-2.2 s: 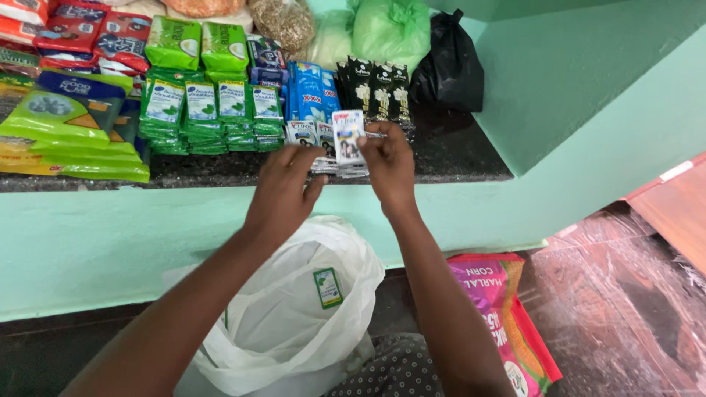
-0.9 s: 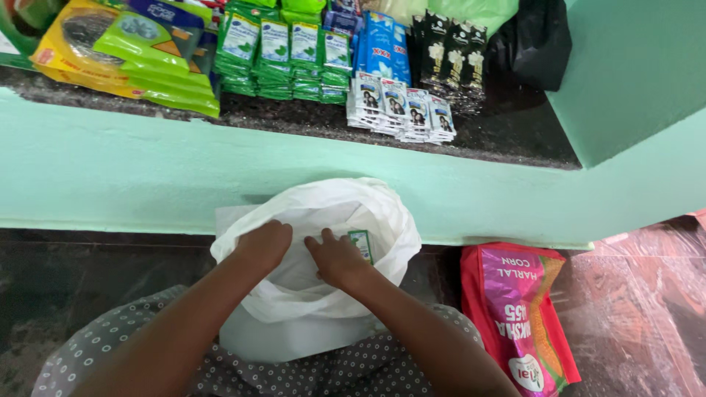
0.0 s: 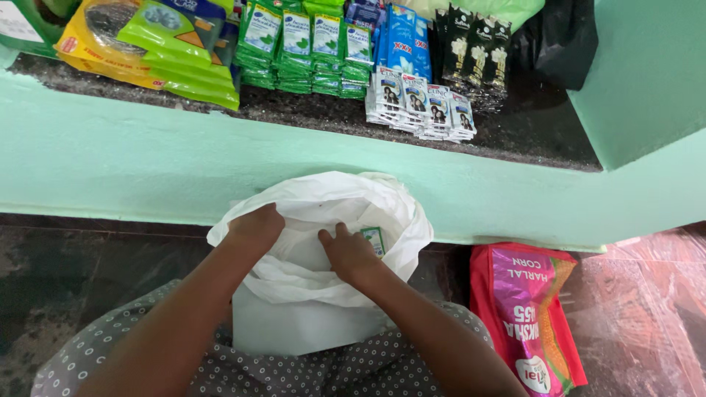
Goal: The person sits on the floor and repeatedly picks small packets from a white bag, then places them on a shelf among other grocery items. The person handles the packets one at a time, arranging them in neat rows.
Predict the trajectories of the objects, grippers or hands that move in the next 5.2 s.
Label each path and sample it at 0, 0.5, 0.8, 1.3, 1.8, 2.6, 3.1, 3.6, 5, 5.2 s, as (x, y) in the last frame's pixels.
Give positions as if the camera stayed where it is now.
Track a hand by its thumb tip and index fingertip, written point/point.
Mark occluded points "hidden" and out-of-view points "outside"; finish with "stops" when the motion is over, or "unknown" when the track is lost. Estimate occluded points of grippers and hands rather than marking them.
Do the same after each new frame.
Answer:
green and white shampoo sachet: hidden (324, 186) (358, 176) (341, 178) (446, 124) (340, 28) hidden hidden (289, 44) (289, 44)
white plastic bag: (322, 240) (314, 254) stops
left hand: (273, 214)/(273, 204) (315, 190)/(319, 169) (351, 192)/(348, 160) (331, 170)/(331, 151) (388, 158)/(398, 134) (267, 68)/(260, 32) (235, 94)/(230, 69) (243, 100)/(225, 59) (318, 223)/(321, 222) (322, 247)/(328, 238)
right hand: (335, 267)/(324, 233) (339, 238)/(331, 215) (373, 168)/(364, 174) (366, 191)/(370, 165) (478, 135)/(471, 126) (349, 53)/(346, 33) (257, 30)/(241, 22) (263, 39)/(239, 17) (344, 235)/(342, 231) (352, 246)/(358, 211)

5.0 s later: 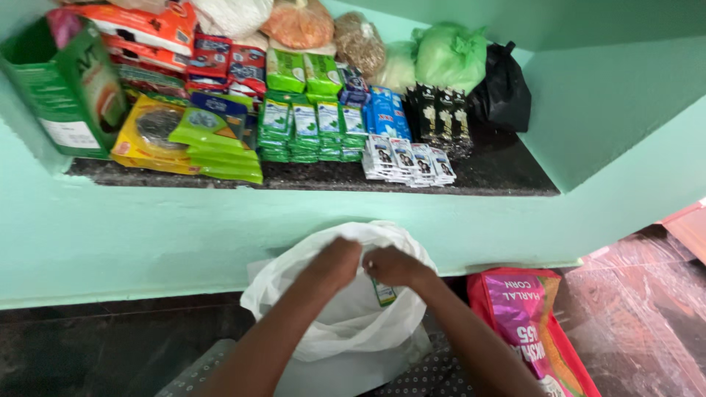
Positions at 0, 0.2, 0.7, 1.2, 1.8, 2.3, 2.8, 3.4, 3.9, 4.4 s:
green and white shampoo sachet: (384, 290) (384, 290) (383, 246) (367, 221) (306, 118) (306, 126) (299, 117) stops
white plastic bag: (336, 292) (336, 292) (336, 292) (336, 292) (336, 292) (336, 292) (342, 267) (345, 259) (358, 307) (382, 322)
left hand: (347, 263)/(349, 262) (348, 286)/(351, 278) (377, 249)/(379, 241) (366, 197)/(362, 181) (290, 165)/(287, 141) (310, 187)/(309, 177) (318, 234)/(329, 213) (330, 229)/(343, 215) (359, 267)/(363, 259) (330, 116)/(296, 55)
right hand: (369, 271)/(366, 268) (374, 282)/(373, 250) (395, 230)/(387, 223) (384, 221)/(381, 207) (320, 119)/(312, 107) (314, 137)/(317, 118) (325, 342)/(309, 312) (356, 261)/(351, 257) (382, 233)/(379, 227) (448, 129)/(465, 102)

